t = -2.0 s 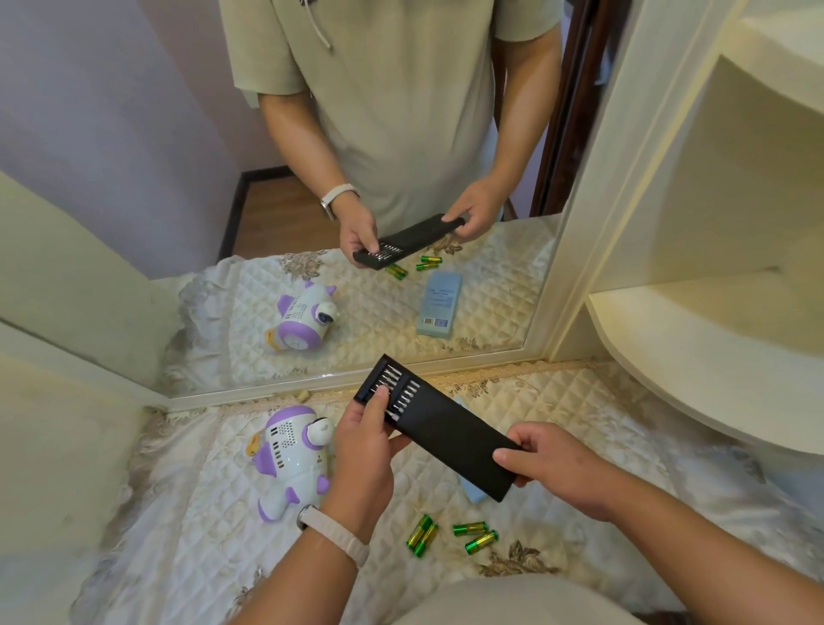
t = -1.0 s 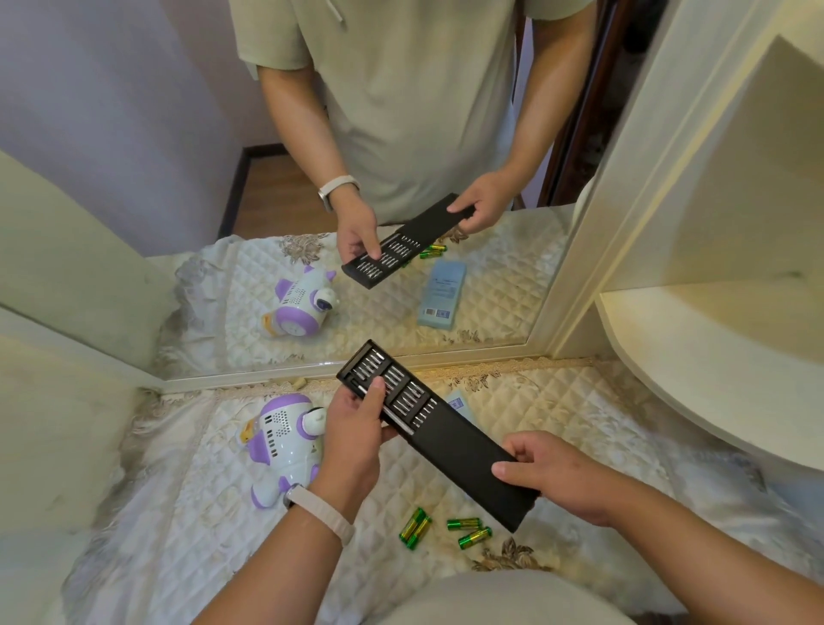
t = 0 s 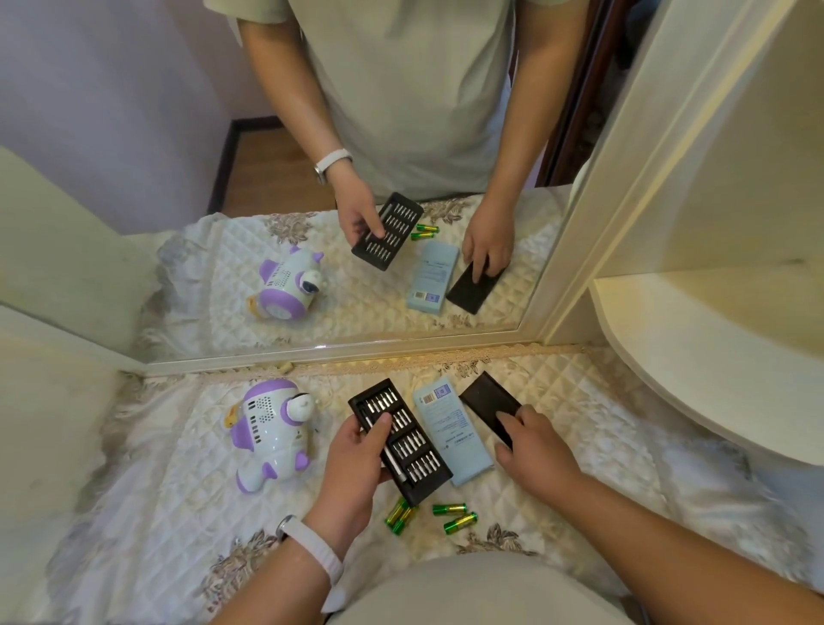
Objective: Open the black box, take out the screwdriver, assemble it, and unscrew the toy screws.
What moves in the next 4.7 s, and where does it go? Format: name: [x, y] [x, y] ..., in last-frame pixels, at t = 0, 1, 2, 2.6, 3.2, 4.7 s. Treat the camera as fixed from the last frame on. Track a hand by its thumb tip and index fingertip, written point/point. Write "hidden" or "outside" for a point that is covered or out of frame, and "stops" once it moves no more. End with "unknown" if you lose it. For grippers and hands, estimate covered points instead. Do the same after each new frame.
black screwdriver bit tray: [402, 441] [354, 447] [350, 463] [386, 464] [402, 453] [378, 461]
black box cover: [496, 407] [509, 421] stops
silver screwdriver handle: [390, 459] [335, 441] [330, 452] [365, 458] [379, 446] [351, 460]
left hand: [387, 417]/[392, 411] [346, 445]/[351, 410] [331, 474]/[355, 419] [368, 474]/[382, 422] [384, 461]/[398, 417] [352, 474]/[369, 431]
right hand: [498, 438]/[501, 408] [347, 434]/[342, 421] [350, 444]/[353, 434] [387, 442]/[381, 430] [403, 426]/[395, 421] [393, 445]/[378, 454]

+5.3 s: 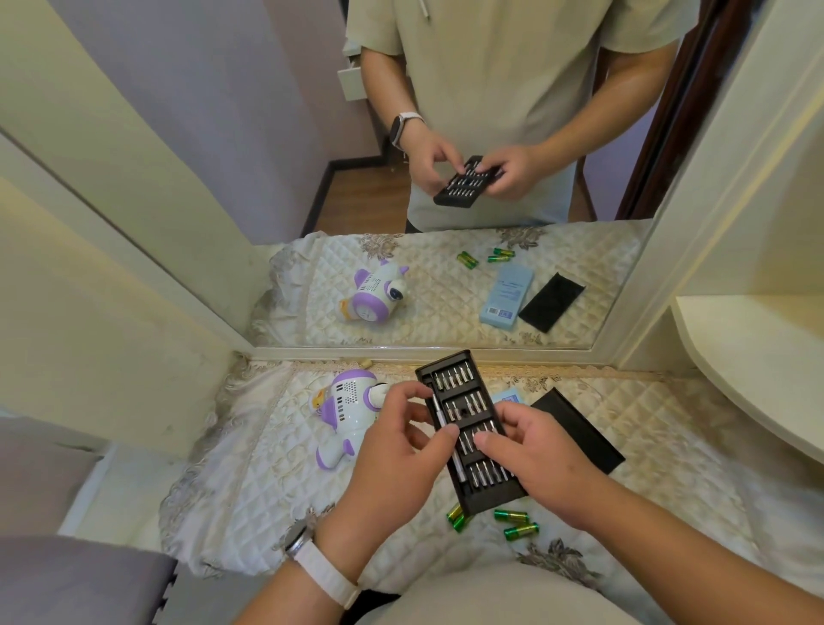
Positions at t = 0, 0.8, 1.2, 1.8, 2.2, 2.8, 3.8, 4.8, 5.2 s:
black screwdriver bit tray: [470, 430] [512, 435] [505, 446] [452, 435] [417, 418] [373, 417] stops
silver screwdriver handle: [447, 436] [482, 453] [468, 441] [414, 458] [365, 438] [363, 419] [357, 422] [352, 432] [361, 413]
left hand: [451, 426]/[437, 395] [486, 427]/[469, 407] [472, 445]/[459, 433] [413, 443]/[411, 429] [365, 422]/[368, 408] [363, 403]/[369, 394] [358, 406]/[362, 395] [362, 417]/[369, 405] [365, 419]/[369, 408]
right hand: [475, 436]/[465, 425] [503, 438]/[494, 429] [495, 450]/[491, 446] [458, 436]/[459, 437] [443, 429]/[454, 436] [440, 433]/[437, 413] [396, 404]/[383, 402] [391, 401]/[386, 400] [380, 395]/[371, 395]

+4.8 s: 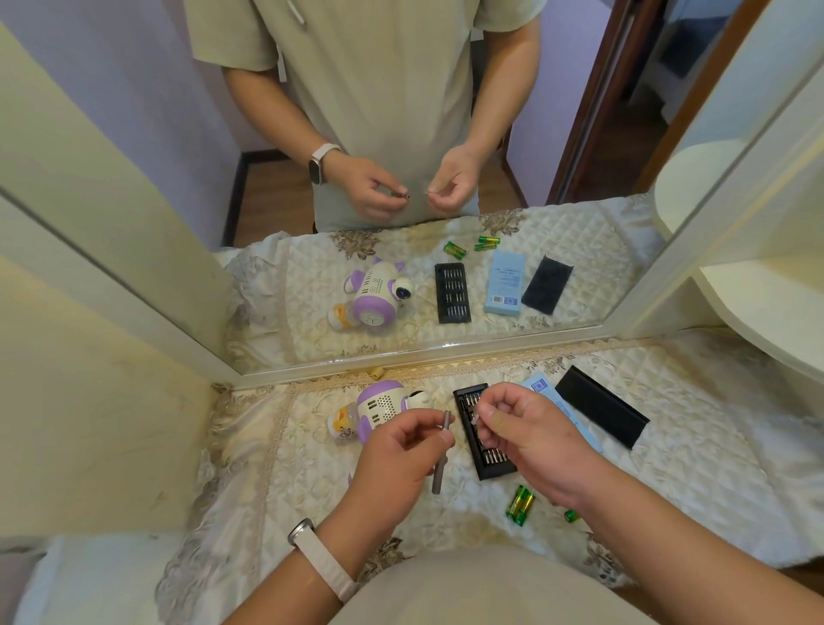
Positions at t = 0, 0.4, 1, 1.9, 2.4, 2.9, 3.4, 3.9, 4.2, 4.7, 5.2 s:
silver screwdriver handle: [442, 454] [456, 430] [451, 443] [434, 445] [454, 448] [482, 445] [475, 409] [498, 373] [514, 382] [520, 399] [523, 403]
small metal screwdriver bit: [475, 419] [468, 415] [465, 430] [413, 424] [424, 440] [453, 436] [428, 405] [417, 368] [419, 367] [425, 388] [433, 402]
white and purple toy: [382, 411] [382, 411] [382, 411] [382, 411] [382, 411] [391, 423] [379, 402] [355, 345] [362, 345] [361, 359] [359, 359]
left hand: [447, 434]/[453, 420] [457, 436]/[470, 424] [449, 445]/[463, 432] [431, 431]/[423, 434] [392, 444]/[368, 435] [414, 436]/[367, 415] [387, 416]/[358, 396] [369, 384]/[324, 333] [381, 393]/[330, 328] [388, 419]/[329, 349] [405, 435]/[308, 342]
right hand: [477, 410]/[477, 411] [473, 407]/[469, 409] [470, 424]/[467, 430] [443, 453]/[439, 461] [459, 444]/[465, 464] [486, 439]/[492, 458] [462, 409]/[466, 420] [490, 380]/[482, 382] [510, 392]/[499, 382] [513, 413]/[500, 403] [499, 420]/[509, 407]

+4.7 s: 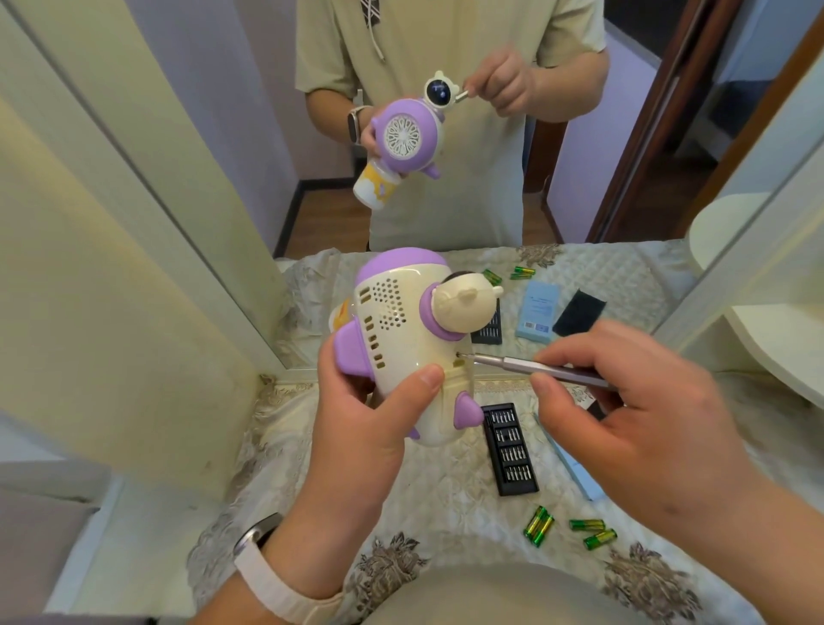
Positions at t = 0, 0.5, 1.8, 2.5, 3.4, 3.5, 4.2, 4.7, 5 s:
silver screwdriver handle: [546, 370] [548, 370] [575, 292] [582, 304] [581, 308] [579, 306] [567, 318] [573, 327] [582, 333]
small metal screwdriver bit: [467, 356] [474, 364] [492, 317] [501, 333] [499, 335] [500, 335] [497, 345] [501, 352] [503, 357]
white and purple toy: [411, 341] [412, 337] [433, 293] [447, 322] [454, 325] [454, 324] [449, 334] [454, 349] [457, 354]
left hand: [434, 380]/[386, 328] [448, 393]/[373, 318] [449, 339]/[386, 286] [454, 347]/[396, 302] [457, 360]/[405, 306] [458, 359]/[406, 305] [457, 369]/[411, 318] [461, 376]/[415, 326] [464, 376]/[417, 326]
right hand: [539, 378]/[529, 375] [527, 383]/[536, 372] [544, 306]/[548, 281] [546, 310]/[553, 296] [541, 298]/[529, 277] [542, 312]/[530, 280] [545, 326]/[524, 299] [552, 334]/[530, 308] [548, 323]/[542, 312]

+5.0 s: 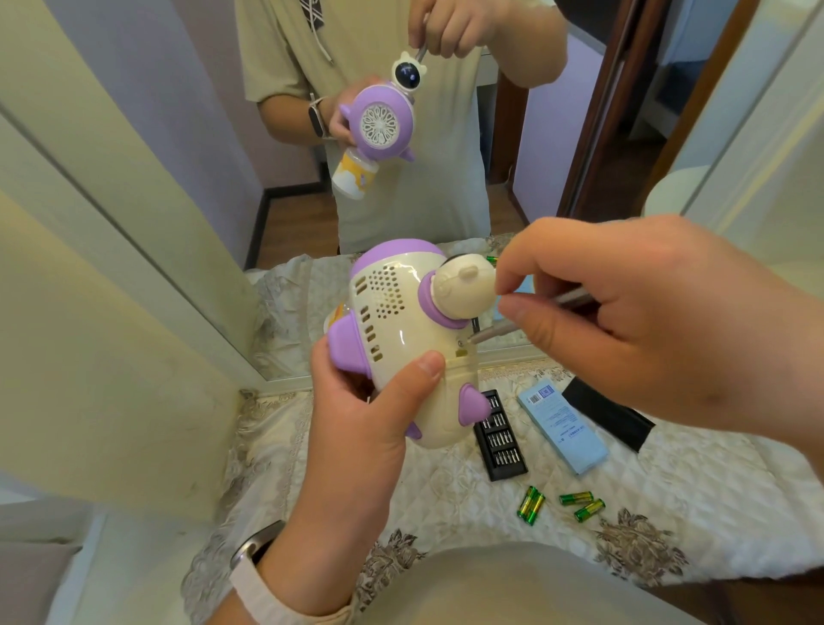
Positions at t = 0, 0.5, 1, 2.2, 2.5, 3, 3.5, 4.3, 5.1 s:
silver screwdriver handle: [541, 311] [544, 311] [537, 313] [507, 323] [496, 303] [493, 280] [490, 292] [451, 412] [430, 399]
small metal screwdriver bit: [469, 341] [474, 344] [468, 345] [451, 346] [445, 325] [453, 296] [449, 302] [436, 406] [417, 393]
white and purple toy: [409, 338] [412, 340] [406, 342] [397, 348] [398, 333] [412, 309] [408, 315] [367, 364] [350, 370]
left hand: [436, 365]/[388, 322] [438, 366]/[387, 323] [430, 376]/[384, 325] [417, 371]/[376, 338] [417, 352]/[379, 324] [429, 321]/[395, 306] [423, 321]/[385, 310] [384, 369]/[353, 362] [361, 381]/[333, 367]
right hand: [507, 304]/[502, 294] [514, 311]/[503, 294] [515, 324]/[496, 297] [477, 331]/[476, 320] [469, 307]/[468, 300] [476, 291]/[473, 281] [478, 293]/[487, 305] [450, 414]/[451, 421] [431, 398]/[440, 402]

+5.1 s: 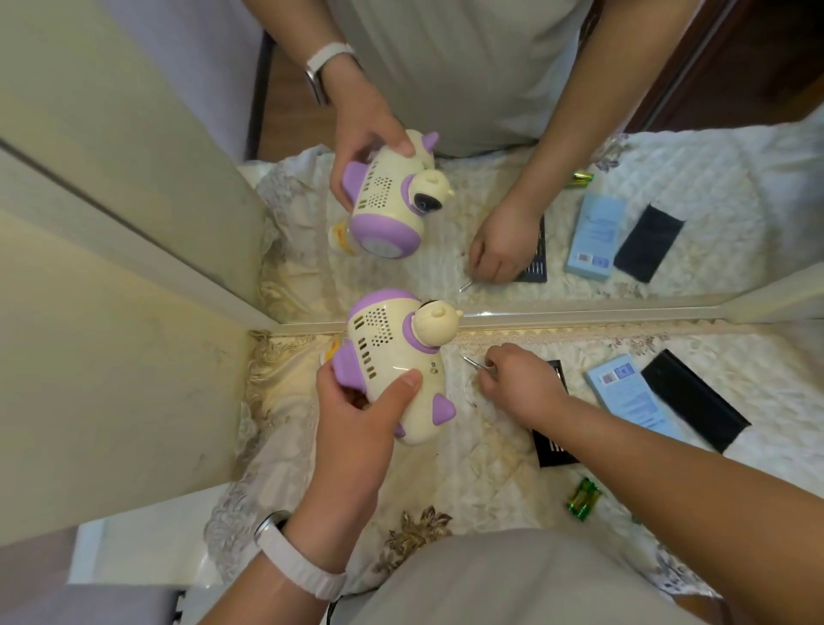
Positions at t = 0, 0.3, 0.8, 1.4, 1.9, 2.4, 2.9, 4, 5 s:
silver screwdriver handle: [480, 367] [494, 387] hidden hidden hidden hidden hidden hidden hidden
small metal screwdriver bit: [465, 358] [478, 376] hidden hidden hidden hidden hidden hidden hidden
white and purple toy: [394, 361] [426, 379] [534, 453] [543, 421] [609, 428] [644, 411] [665, 445] [650, 442] [641, 434]
left hand: [409, 378]/[371, 354] [459, 410]/[395, 368] [598, 517]/[496, 417] [622, 522]/[503, 389] [700, 516]/[600, 392] [690, 440]/[599, 381] [722, 502]/[623, 431] [687, 544]/[589, 393] [673, 527]/[580, 396]
right hand: [482, 368]/[492, 371] [508, 385]/[500, 387] [575, 463]/[575, 471] [596, 458]/[582, 452] [648, 462]/[637, 462] [742, 446]/[748, 462] [704, 490]/[673, 468] [716, 524]/[647, 434] [700, 499]/[615, 416]

